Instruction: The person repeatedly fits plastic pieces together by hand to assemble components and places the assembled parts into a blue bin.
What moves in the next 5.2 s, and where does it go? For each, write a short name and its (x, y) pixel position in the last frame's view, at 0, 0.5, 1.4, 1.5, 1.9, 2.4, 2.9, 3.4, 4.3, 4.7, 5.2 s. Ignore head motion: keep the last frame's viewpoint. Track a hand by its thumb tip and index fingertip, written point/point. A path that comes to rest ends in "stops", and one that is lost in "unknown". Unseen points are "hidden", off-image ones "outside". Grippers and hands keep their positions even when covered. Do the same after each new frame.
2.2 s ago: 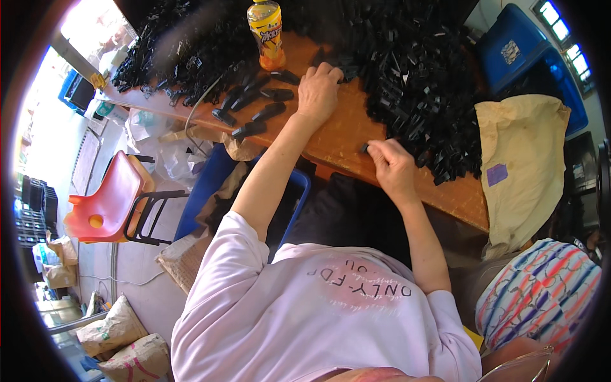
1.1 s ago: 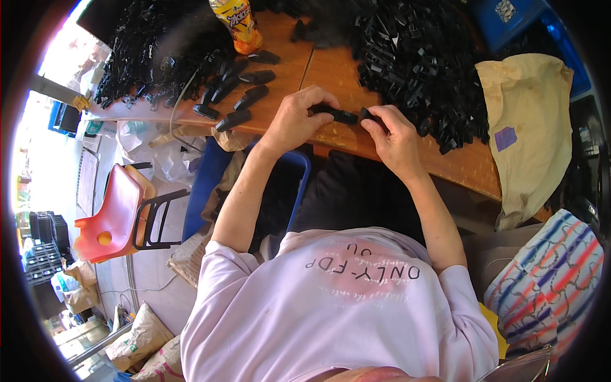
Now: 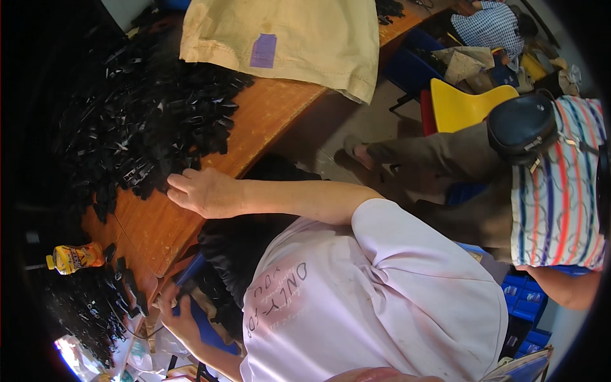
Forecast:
long black plastic shell: hidden hidden (144, 217) (143, 217) (148, 221) (169, 229) (171, 234) hidden hidden hidden hidden
small black plastic insert: hidden (183, 191) (170, 222) (175, 226) (184, 215) (179, 214) (178, 221) hidden hidden hidden hidden
long black plastic shell: hidden hidden hidden hidden (132, 235) (132, 235) (132, 235) (132, 235) (146, 240) (163, 238) (164, 243)
small black plastic insert: hidden hidden hidden hidden hidden hidden hidden hidden (171, 205) (167, 210) (169, 233)
left hand: (182, 299)/(169, 286) (105, 214)/(91, 199) (156, 227)/(146, 217) (155, 232)/(146, 220) (160, 236)/(146, 226) (168, 241)/(159, 228) (172, 242)/(162, 227) (155, 303)/(143, 292) (149, 244)/(150, 248) (162, 243)/(154, 230) (167, 243)/(150, 223)
right hand: (184, 209)/(182, 198) (196, 188)/(185, 183) (175, 226)/(167, 223) (182, 225)/(171, 222) (191, 216)/(182, 210) (186, 215)/(178, 207) (185, 219)/(180, 215) (188, 195)/(175, 188) (175, 209)/(170, 199) (173, 215)/(168, 205) (175, 233)/(172, 228)

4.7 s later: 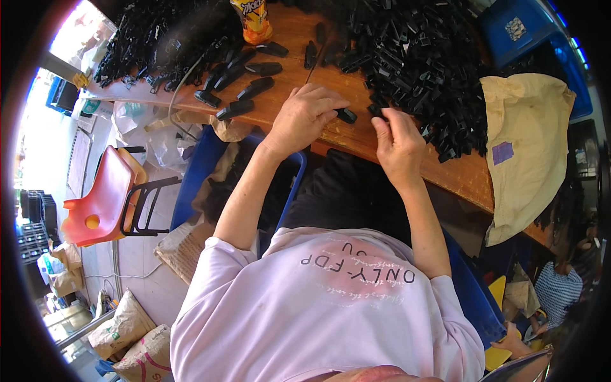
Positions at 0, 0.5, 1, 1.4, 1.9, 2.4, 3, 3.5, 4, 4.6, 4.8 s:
long black plastic shell: (342, 114) (338, 118) (268, 140) hidden hidden hidden hidden hidden hidden hidden hidden
small black plastic insert: (377, 113) (352, 120) hidden hidden hidden hidden hidden hidden hidden hidden hidden
long black plastic shell: (310, 54) (310, 54) (310, 54) (305, 54) (323, 94) (353, 115) (335, 117) hidden hidden hidden hidden
small black plastic insert: hidden hidden (379, 113) (376, 119) (376, 121) (375, 125) (350, 120) hidden hidden hidden hidden
long black plastic shell: hidden hidden hidden hidden (332, 55) (332, 55) (332, 55) (328, 48) (323, 84) (338, 107) (343, 116)
small black plastic insert: hidden hidden hidden hidden hidden hidden hidden (377, 110) (370, 120) (373, 119) (361, 121)
left hand: (332, 113)/(343, 101) (337, 119)/(353, 94) (267, 139)/(279, 113) (319, 66)/(317, 51) (319, 104)/(316, 92) (343, 115)/(355, 104) (334, 121)/(350, 101) (329, 54)/(327, 38) (310, 94)/(319, 84) (329, 108)/(330, 97) (334, 118)/(337, 108)
right hand: (374, 120)/(383, 112) (353, 127)/(361, 123) (377, 127)/(385, 112) (370, 120)/(374, 107) (380, 121)/(384, 117) (370, 129)/(376, 119) (352, 123)/(362, 126) (371, 114)/(379, 104) (371, 120)/(375, 111) (370, 124)/(374, 114) (360, 127)/(364, 117)

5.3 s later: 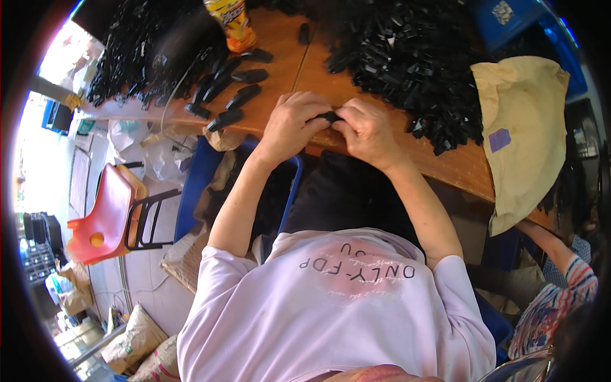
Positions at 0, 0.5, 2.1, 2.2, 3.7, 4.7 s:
long black plastic shell: (305, 33) (305, 33) (329, 109) (329, 110) (290, 99) (314, 107)
left hand: (327, 125)/(329, 113) (260, 99)/(263, 73) (320, 111)/(331, 93) (320, 111)/(331, 94) (295, 103)/(301, 87) (304, 111)/(310, 92)
right hand: (334, 125)/(338, 116) (397, 127)/(403, 117) (369, 122)/(369, 114) (369, 122)/(370, 114) (327, 161)/(328, 148) outside

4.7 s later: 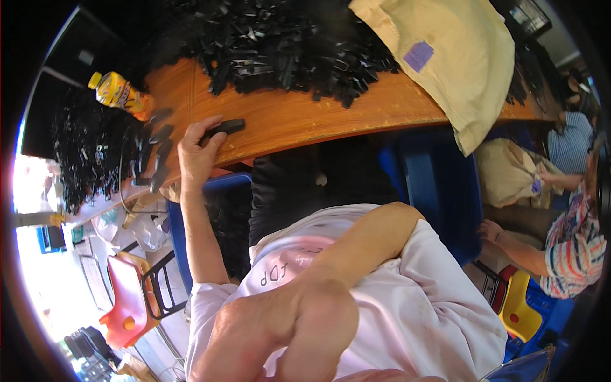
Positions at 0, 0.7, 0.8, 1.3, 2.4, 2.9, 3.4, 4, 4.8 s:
long black plastic shell: hidden (223, 85) (231, 81) (237, 113) (245, 140) (194, 195) hidden hidden hidden
small black plastic insert: hidden (359, 100) (365, 106) (285, 109) (265, 132) hidden hidden hidden hidden
long black plastic shell: hidden hidden hidden (217, 87) (217, 87) (217, 87) (223, 95) (256, 138) (250, 135)
small black plastic insert: hidden hidden hidden hidden hidden (282, 106) (291, 114) (278, 120) (265, 128)
left hand: (220, 136)/(217, 118) (225, 98)/(215, 81) (234, 88)/(228, 75) (230, 118)/(228, 112) (244, 145)/(244, 126) (208, 188)/(204, 170) (225, 104)/(216, 88) (244, 140)/(246, 125) (254, 139)/(252, 126)
right hand: outside (350, 97)/(360, 83) (356, 105)/(361, 93) (298, 103)/(293, 93) (271, 136)/(270, 126) (283, 127)/(280, 110) (299, 111)/(292, 104) (278, 127)/(282, 117) (266, 133)/(265, 125)

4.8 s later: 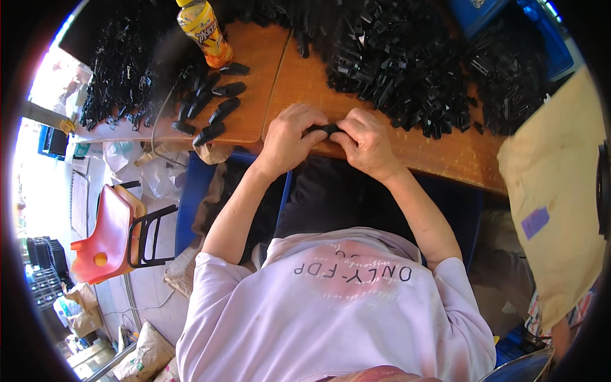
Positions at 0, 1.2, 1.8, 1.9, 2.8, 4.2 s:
long black plastic shell: hidden (313, 106) (339, 111) (343, 110) (311, 127) hidden
small black plastic insert: hidden hidden (353, 131) (352, 131) (332, 128) hidden
left hand: (321, 135)/(324, 121) (305, 120)/(323, 89) (335, 113)/(352, 101) (339, 118)/(352, 104) (308, 130)/(320, 111) (322, 77)/(326, 66)
right hand: (335, 134)/(339, 127) (369, 132)/(364, 125) (364, 126)/(364, 119) (358, 134)/(360, 124) (334, 134)/(339, 129) (339, 117)/(343, 106)

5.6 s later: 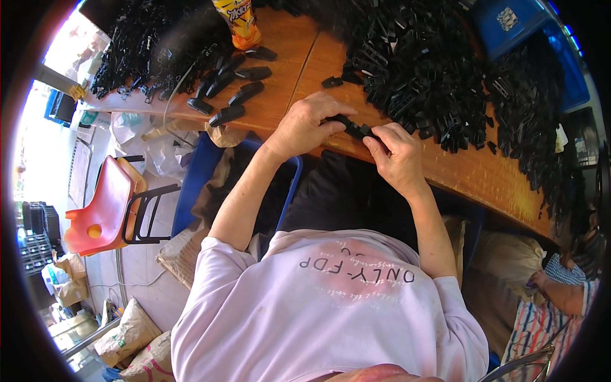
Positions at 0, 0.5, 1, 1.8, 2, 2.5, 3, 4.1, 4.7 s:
long black plastic shell: (346, 124) (325, 130) hidden hidden hidden hidden hidden hidden hidden
small black plastic insert: (368, 133) (343, 129) hidden hidden hidden hidden hidden hidden hidden
long black plastic shell: hidden hidden hidden (333, 78) (334, 88) (345, 125) (330, 125) hidden hidden
small black plastic insert: hidden hidden (356, 104) (348, 120) (357, 124) (367, 125) (348, 128) hidden hidden
long black plastic shell: hidden hidden hidden hidden hidden (324, 90) (324, 90) (331, 115) (329, 125)
small black plastic insert: hidden hidden hidden (377, 106) (377, 106) (377, 106) (377, 106) (365, 123) (354, 129)
left hand: (339, 127)/(351, 111) (326, 135)/(333, 114) (322, 64)/(323, 42) (341, 87)/(342, 63) (329, 94)/(330, 78) (328, 134)/(340, 119) (330, 130)/(336, 108) (325, 123)/(331, 105) (328, 129)/(333, 111)
right hand: (367, 139)/(373, 133) (343, 124)/(347, 116) (354, 111)/(356, 100) (350, 129)/(354, 117) (361, 133)/(365, 119) (365, 131)/(370, 119) (348, 134)/(350, 124) (367, 130)/(372, 122) (358, 135)/(363, 127)

